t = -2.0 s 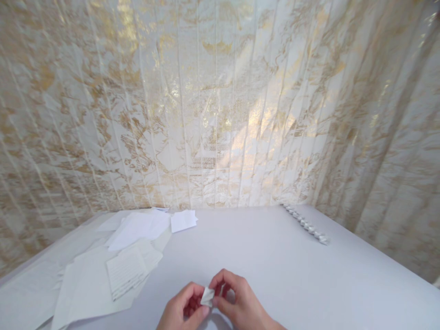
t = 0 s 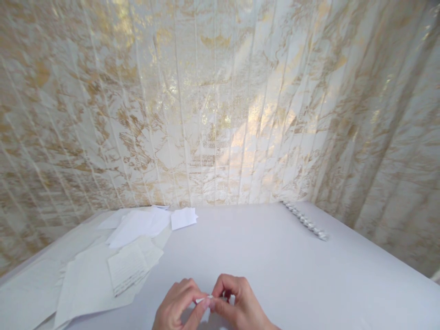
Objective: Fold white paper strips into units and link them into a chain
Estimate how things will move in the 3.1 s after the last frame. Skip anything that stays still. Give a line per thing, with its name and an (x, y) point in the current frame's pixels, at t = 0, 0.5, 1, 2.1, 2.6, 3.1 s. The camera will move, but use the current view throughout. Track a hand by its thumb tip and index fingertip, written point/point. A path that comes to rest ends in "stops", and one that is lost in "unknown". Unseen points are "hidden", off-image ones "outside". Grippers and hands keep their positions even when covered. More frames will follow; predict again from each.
small folded white paper unit: (205, 299) (211, 285) (208, 297) (207, 301) (208, 301) (205, 305)
right hand: (205, 301)/(215, 309) (215, 297)/(211, 288) (222, 298)/(210, 282) (223, 309)/(206, 288) (224, 304)/(210, 286) (216, 298)/(211, 292)

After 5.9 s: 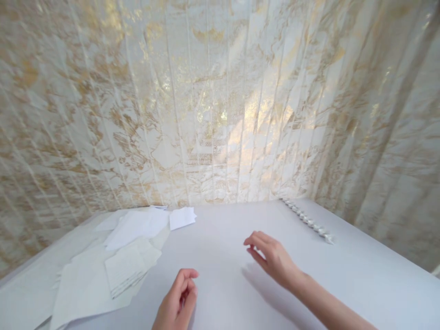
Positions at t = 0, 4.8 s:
small white paper sheet: (124, 267) (205, 301)
right hand: (252, 247)/(247, 248) (227, 315)/(207, 289)

